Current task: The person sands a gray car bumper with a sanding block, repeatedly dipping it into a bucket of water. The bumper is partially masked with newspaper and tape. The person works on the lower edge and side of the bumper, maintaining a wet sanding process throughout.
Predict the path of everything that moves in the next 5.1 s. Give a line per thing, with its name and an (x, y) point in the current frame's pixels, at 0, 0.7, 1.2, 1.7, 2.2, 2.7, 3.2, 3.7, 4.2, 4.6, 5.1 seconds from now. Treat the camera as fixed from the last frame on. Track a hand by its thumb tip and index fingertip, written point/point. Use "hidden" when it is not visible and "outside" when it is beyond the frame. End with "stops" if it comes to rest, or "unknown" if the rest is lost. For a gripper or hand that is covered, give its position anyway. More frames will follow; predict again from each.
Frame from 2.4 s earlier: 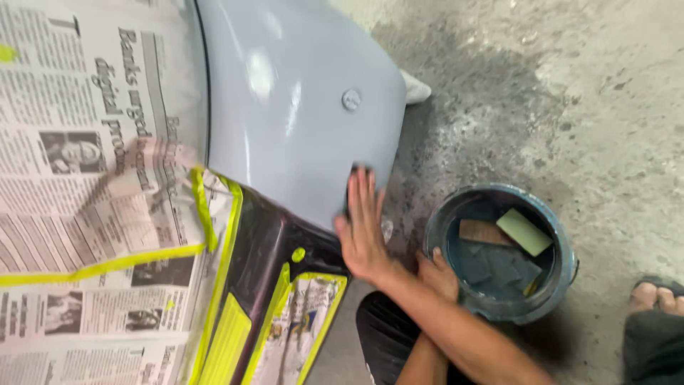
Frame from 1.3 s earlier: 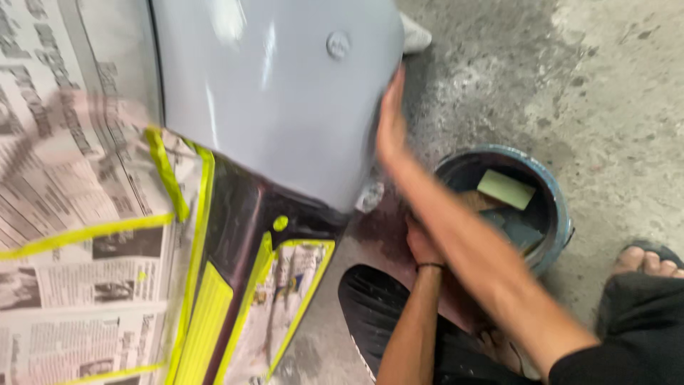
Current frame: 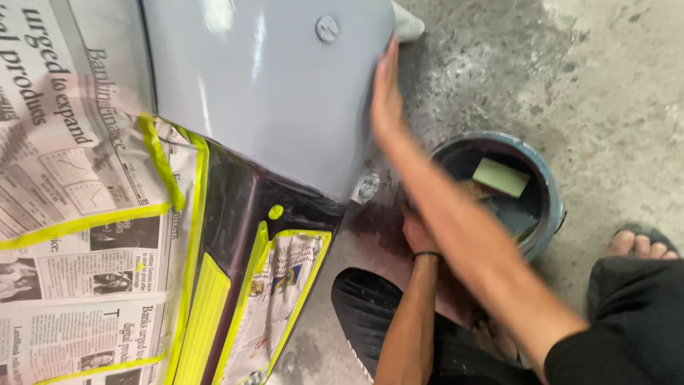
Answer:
black sandpaper sanding block: hidden (325, 150) (334, 107) (336, 85) (349, 69) (354, 65) (269, 39) (280, 35) (293, 108) (292, 78) (347, 57)
left hand: (430, 198)/(407, 196) (422, 192)/(403, 196) (424, 191)/(403, 195) (431, 192)/(403, 194) (427, 183)/(406, 188) (427, 183)/(406, 187) (428, 189)/(406, 192) (429, 187)/(405, 191) (429, 188)/(404, 193) (433, 181)/(407, 185) (427, 182)/(401, 186)
right hand: (378, 68)/(383, 47) (305, 164)/(319, 113) (321, 129)/(334, 82) (327, 120)/(338, 71) (336, 112)/(347, 68) (339, 97)/(351, 56) (263, 119)/(270, 64) (247, 79)/(269, 13) (263, 132)/(273, 65) (287, 106)/(288, 51) (335, 100)/(331, 45)

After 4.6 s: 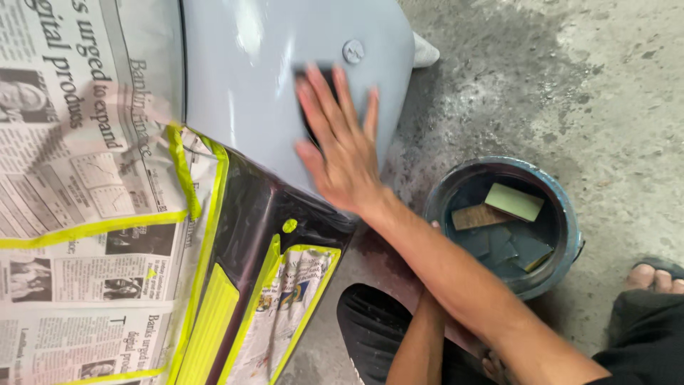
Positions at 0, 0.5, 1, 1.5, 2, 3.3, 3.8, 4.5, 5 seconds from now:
black sandpaper sanding block: (316, 98) (370, 81) (377, 30) (401, 58) hidden (344, 135) outside (346, 68) (501, 146)
paint-stained blue-gray bucket: (502, 228) (506, 224) (507, 224) (508, 227) (507, 227) (507, 225) (497, 225) (511, 220) (547, 156)
left hand: (447, 205)/(419, 208) (440, 205)/(413, 208) (437, 207)/(411, 209) (450, 212)/(417, 210) (435, 214)/(419, 214) (438, 212)/(426, 201) (436, 208)/(424, 205) (445, 204)/(428, 198) (474, 169)/(457, 173)
right hand: (309, 125)/(315, 74) (355, 121)/(355, 69) (361, 89)/(371, 38) (387, 90)/(404, 56) (408, 71)/(420, 43) (334, 179)/(341, 136) (284, 39)/outside (370, 104)/(347, 54) (508, 140)/(485, 144)

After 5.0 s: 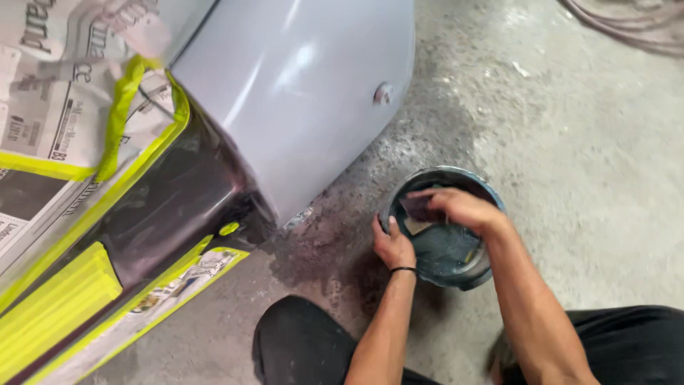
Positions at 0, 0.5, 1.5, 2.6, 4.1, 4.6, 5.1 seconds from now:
black sandpaper sanding block: (419, 205) (439, 182) hidden outside (402, 123) (412, 148) (422, 174)
paint-stained blue-gray bucket: (444, 227) (478, 171) (481, 159) (469, 150) (458, 156) (489, 149) (489, 149)
left hand: (391, 214)/(376, 209) (407, 178)/(388, 178) (425, 153)/(407, 150) (401, 167)/(384, 169) (403, 196)/(385, 209) (422, 183)/(394, 186) (421, 169)/(394, 177)
right hand: (427, 205)/(407, 197) (428, 185)/(423, 171) outside outside (419, 128)/(398, 132) (447, 185)/(450, 180) (445, 146)/(430, 175)

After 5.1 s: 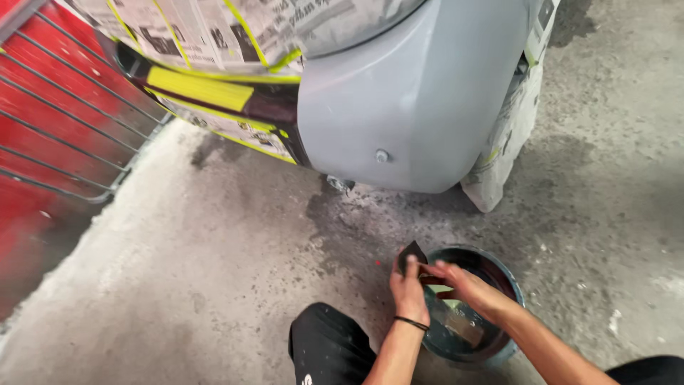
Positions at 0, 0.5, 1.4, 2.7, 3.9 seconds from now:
black sandpaper sanding block: (413, 260) (400, 114) (420, 238) (398, 134) (433, 260)
left hand: (410, 253)/(402, 243) (426, 106)/(388, 73) (425, 275)/(400, 245) (425, 135)/(406, 98) (431, 252)/(426, 249)
right hand: (442, 265)/(419, 269) (423, 286)/(415, 273) (430, 248)/(420, 253) (437, 251)/(426, 246) (435, 264)/(436, 248)

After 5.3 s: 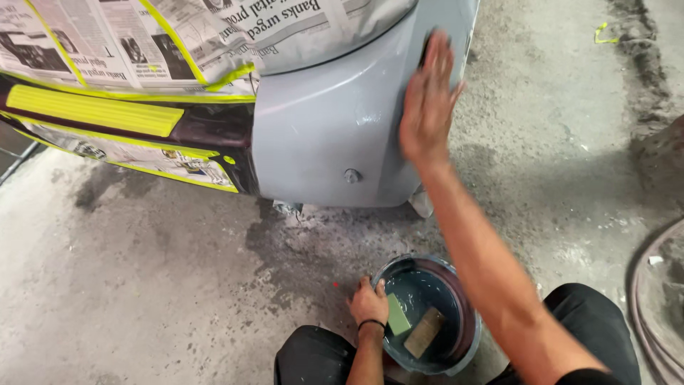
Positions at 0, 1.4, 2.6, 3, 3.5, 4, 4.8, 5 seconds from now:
black sandpaper sanding block: (431, 56) hidden (358, 245) (361, 166) (362, 162) (360, 189) (356, 167) (311, 184)
paint-stained blue-gray bucket: (425, 314) (441, 298) (410, 302) (414, 295) (413, 297) (417, 292) (433, 291) (442, 295)
left hand: (382, 280)/(368, 276) (392, 273)/(383, 268) (360, 247)/(339, 249) (403, 160)/(371, 169) (400, 174)/(367, 178) (382, 189)/(343, 188) (388, 169)/(346, 170) (337, 175)/(299, 179)
right hand: (415, 90)/(434, 50) (415, 305)/(418, 298) (384, 253)/(377, 239) (391, 257)/(385, 243) (393, 258)/(388, 245) (396, 253)/(388, 236) (411, 250)/(405, 234) (414, 250)/(409, 237)

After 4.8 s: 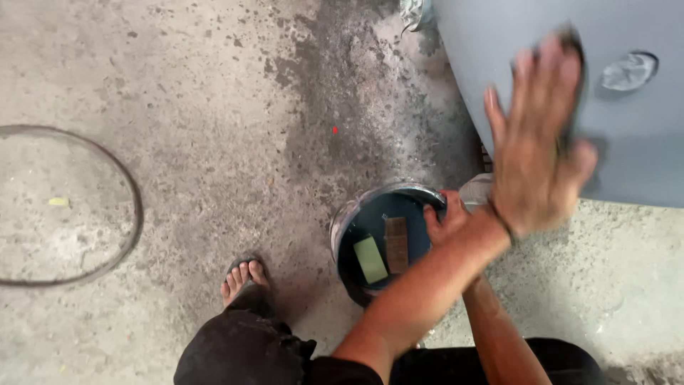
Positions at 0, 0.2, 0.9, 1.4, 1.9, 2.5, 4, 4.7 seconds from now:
black sandpaper sanding block: (562, 86) (508, 19) (468, 97) (493, 117) (543, 139) (563, 102) (647, 122) (483, 127)
paint-stained blue-gray bucket: (391, 246) (393, 257) (406, 258) (395, 254) (398, 272) (397, 277) (391, 254) (399, 256)
left hand: (575, 140)/(551, 69) (548, 57)/outside (478, 94)/(465, 68) (500, 124)/(476, 84) (553, 150)/(521, 89) (573, 147)/(574, 72) outside/(632, 109) (503, 134)/(479, 101)
right hand: (428, 206)/(444, 192) (432, 211)/(443, 198) (441, 215)/(458, 199) (439, 215)/(456, 201) (453, 270)/(470, 252) (439, 248)/(455, 235) (433, 230)/(451, 216) (435, 227)/(454, 212)

